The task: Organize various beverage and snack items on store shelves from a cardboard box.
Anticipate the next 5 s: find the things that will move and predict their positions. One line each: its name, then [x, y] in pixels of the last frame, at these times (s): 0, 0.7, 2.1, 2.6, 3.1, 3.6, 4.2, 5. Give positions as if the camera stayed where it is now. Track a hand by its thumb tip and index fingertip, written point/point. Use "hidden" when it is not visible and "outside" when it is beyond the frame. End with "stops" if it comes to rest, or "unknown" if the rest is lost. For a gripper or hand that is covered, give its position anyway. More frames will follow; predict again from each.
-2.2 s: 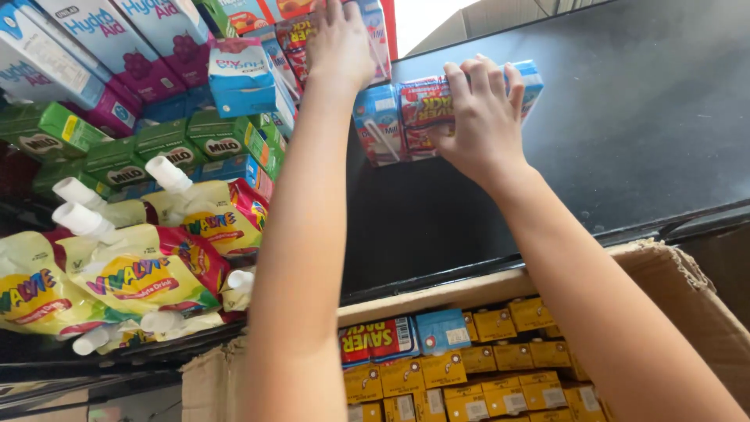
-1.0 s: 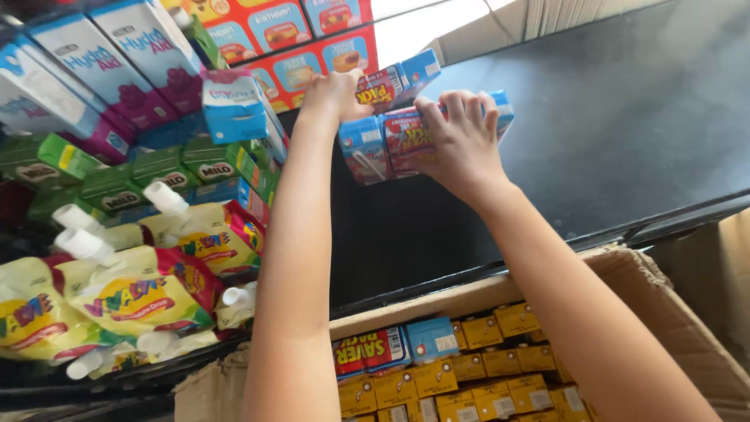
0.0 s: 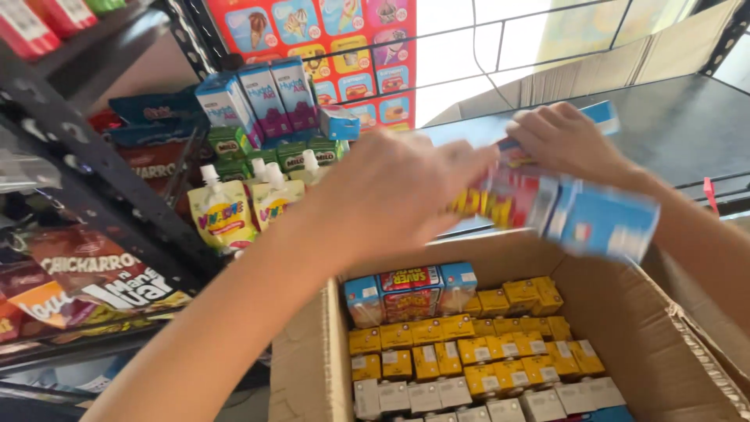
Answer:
blue and red Saver Pack multipack: [557, 132] [598, 380] [381, 342] [336, 356] [351, 338] [363, 332] [352, 333] [371, 338]
blue and red Saver Pack multipack: [516, 205] [435, 399] outside [371, 395] [364, 381] [377, 374] [375, 376] [385, 374]
left hand: [466, 216]/[475, 160] [446, 412]/outside outside/[425, 419] [342, 421]/[355, 383] [347, 412]/[361, 322] [371, 409]/[375, 314] [374, 388]/[388, 308] [383, 402]/[386, 309]
right hand: [517, 176]/[508, 133] [628, 371]/[586, 380] [415, 352]/[396, 322] [385, 371]/[362, 327] [412, 382]/[376, 347] [429, 394]/[384, 346] [430, 380]/[390, 347] [424, 386]/[386, 336]

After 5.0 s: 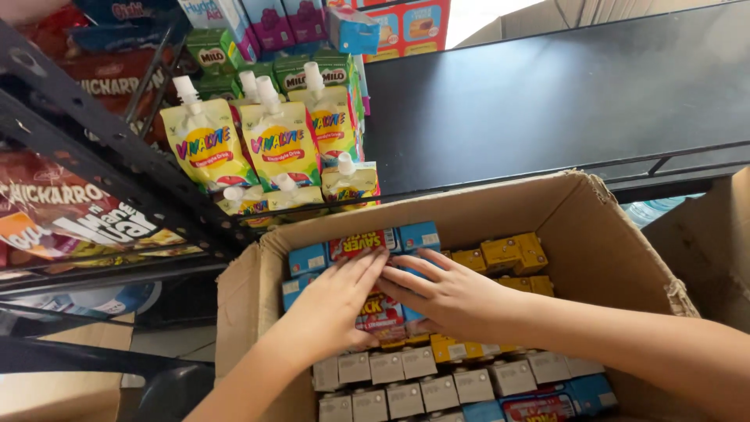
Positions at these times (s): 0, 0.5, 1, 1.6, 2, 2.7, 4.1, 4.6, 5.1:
Hydro Aid grape carton: [353, 30] [353, 30] [353, 30] [361, 11] [434, 183] [400, 95] [381, 105] stops
yellow Vivalyte spout pouch: [279, 143] [279, 143] [279, 143] [279, 143] [279, 143] [279, 143] [229, 69] [439, 261] [485, 268]
yellow Vivalyte spout pouch: [327, 123] [327, 123] [327, 123] [327, 123] [327, 123] [327, 123] [321, 135] [423, 126] [535, 253]
left hand: [371, 339]/[383, 252] [430, 316]/[467, 282] [452, 342]/[463, 319] [428, 282]/[429, 259] [419, 250]/[364, 185] [422, 265]/[423, 233] [203, 37]/[164, 24] [432, 213]/[409, 191] [480, 263]/[478, 241]
right hand: [414, 329]/[380, 279] [430, 328]/[393, 279] [405, 116]/[395, 41] [373, 24]/outside [428, 111]/[418, 102] [401, 70]/[413, 56] [325, 104]/[327, 102] [455, 81]/[457, 73] [557, 224]/[554, 218]

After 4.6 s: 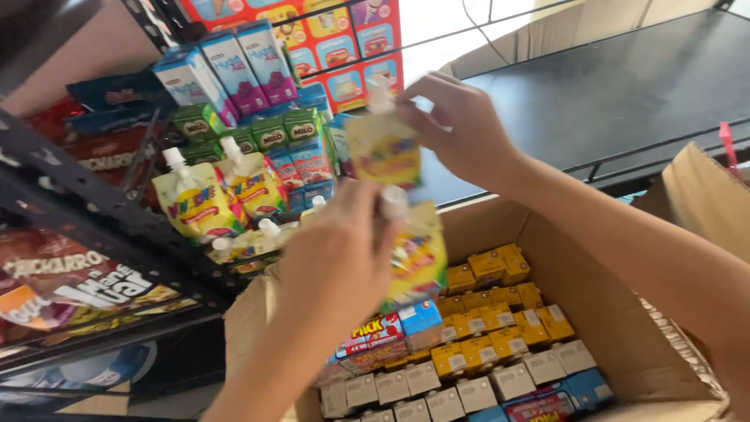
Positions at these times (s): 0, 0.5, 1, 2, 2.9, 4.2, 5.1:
yellow Vivalyte spout pouch: [410, 252] [468, 269] [468, 258] [471, 260] [403, 175] [399, 188] [399, 188]
yellow Vivalyte spout pouch: [383, 150] [508, 246] [504, 243] [501, 247] [444, 170] stops
yellow Vivalyte spout pouch: [196, 204] [196, 204] [196, 204] [196, 204] [196, 204] [207, 221] [521, 118]
yellow Vivalyte spout pouch: [252, 188] [252, 188] [252, 188] [252, 188] [252, 188] [261, 199] [541, 152]
left hand: [398, 215]/[378, 201] [464, 266]/[458, 246] [455, 233]/[455, 234] [453, 252]/[455, 231] [400, 162]/[383, 157] [196, 199]/[201, 181] [508, 117]/[496, 102]
right hand: [403, 112]/[403, 106] [521, 218]/[517, 213] [521, 236]/[514, 216] [514, 247]/[506, 216] [450, 163]/[461, 143] [262, 188]/[251, 157] [542, 135]/[561, 127]

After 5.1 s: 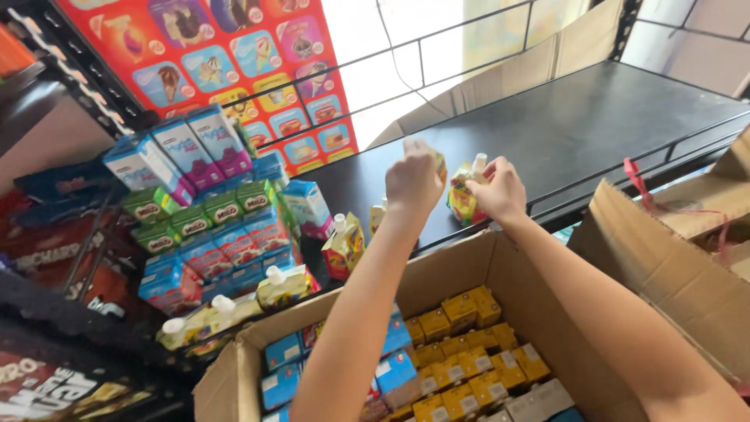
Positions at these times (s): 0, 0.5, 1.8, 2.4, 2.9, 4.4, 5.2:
yellow Vivalyte spout pouch: [343, 249] [343, 249] [441, 180] [417, 164] stops
yellow Vivalyte spout pouch: [380, 220] hidden [466, 196] [459, 175] stops
yellow Vivalyte spout pouch: [435, 171] [462, 147] stops
yellow Vivalyte spout pouch: [466, 197] [466, 194] [499, 177] stops
yellow Vivalyte spout pouch: [286, 287] [286, 287] [286, 287] [282, 286] [414, 230] [398, 186] [398, 186]
yellow Vivalyte spout pouch: [232, 314] [232, 314] [232, 314] [246, 307] [370, 261] [471, 204] [461, 203]
yellow Vivalyte spout pouch: [185, 332] [185, 332] [185, 332] [185, 332] [185, 332] hidden [355, 262]
left hand: [434, 167]/[422, 155] [433, 192]/[416, 184] [441, 199]/[425, 180] [235, 319]/[228, 299] [356, 246]/[360, 244] [190, 295]/[196, 282] [355, 247]/[344, 243]
right hand: [471, 179]/[486, 171] [454, 182]/[473, 155] [457, 162]/[487, 133] [282, 294]/[276, 261] [419, 221]/[423, 212] [415, 234]/[403, 218] [409, 268]/[403, 251]

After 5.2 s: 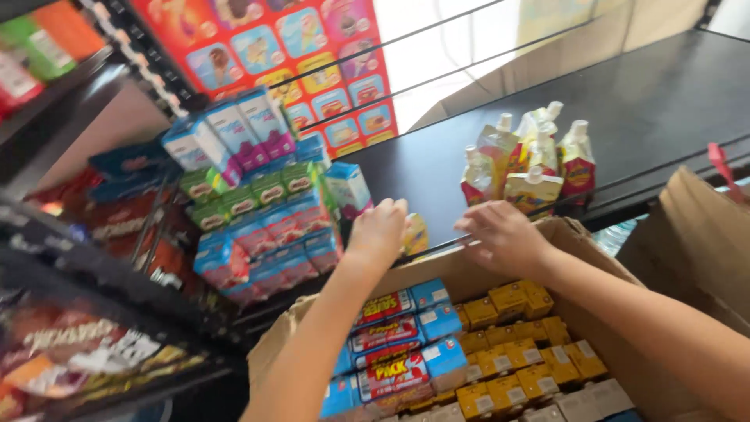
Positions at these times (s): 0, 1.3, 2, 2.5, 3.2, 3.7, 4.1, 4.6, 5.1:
yellow Vivalyte spout pouch: [412, 234] [462, 190] stops
Dutch Mill strawberry carton: [218, 263] [209, 243] [213, 241] [241, 285] outside [319, 412] [330, 413] stops
Dutch Mill strawberry carton: [252, 238] [252, 238] [250, 231] [286, 239] [394, 414] [382, 396] [383, 403] [377, 404] [366, 406]
left hand: [408, 221]/[398, 217] [242, 256]/[209, 227] [262, 255]/[203, 226] [295, 290]/[252, 267] outside outside outside outside outside
right hand: [463, 243]/[458, 226] [330, 242]/[318, 226] [261, 236]/[236, 208] [300, 256]/[280, 215] outside/[397, 402] outside/[390, 414] outside outside outside

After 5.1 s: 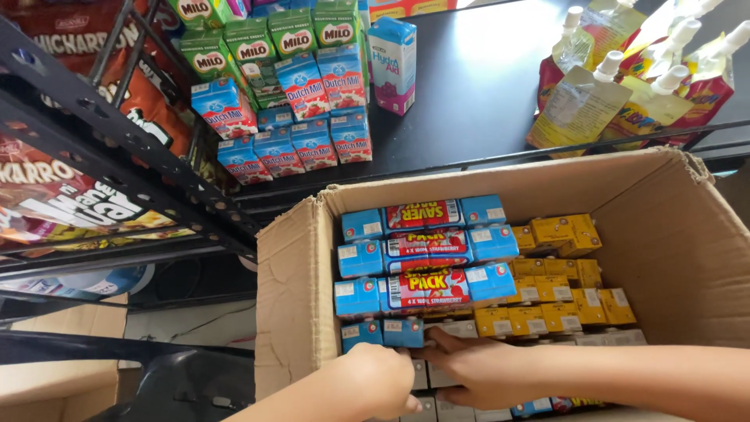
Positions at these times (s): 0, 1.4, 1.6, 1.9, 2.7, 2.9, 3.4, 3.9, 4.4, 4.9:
Dutch Mill strawberry carton: [302, 88] [306, 95] [303, 92] [324, 189] [360, 364] hidden hidden hidden [368, 381] [368, 381]
Dutch Mill strawberry carton: [342, 77] [337, 89] [338, 87] [421, 167] [425, 372] [416, 374] [410, 374] [411, 371] [409, 378] [409, 378]
left hand: [418, 412]/[391, 375] [297, 110]/[288, 70] [300, 120]/[293, 75] [347, 219]/[316, 162] [383, 364]/[382, 354] [371, 360]/[366, 365] [372, 370]/[363, 369] [373, 372]/[366, 374] [351, 259]/[328, 250] [232, 120]/[221, 95]
right hand: [444, 401]/[415, 354] [351, 103]/[342, 61] [347, 103]/[343, 54] [443, 199]/[422, 141] [440, 397]/[436, 356] [426, 388]/[426, 356] [442, 392]/[423, 366] [448, 382]/[412, 363] [425, 343]/[414, 320] [371, 162]/[355, 125]

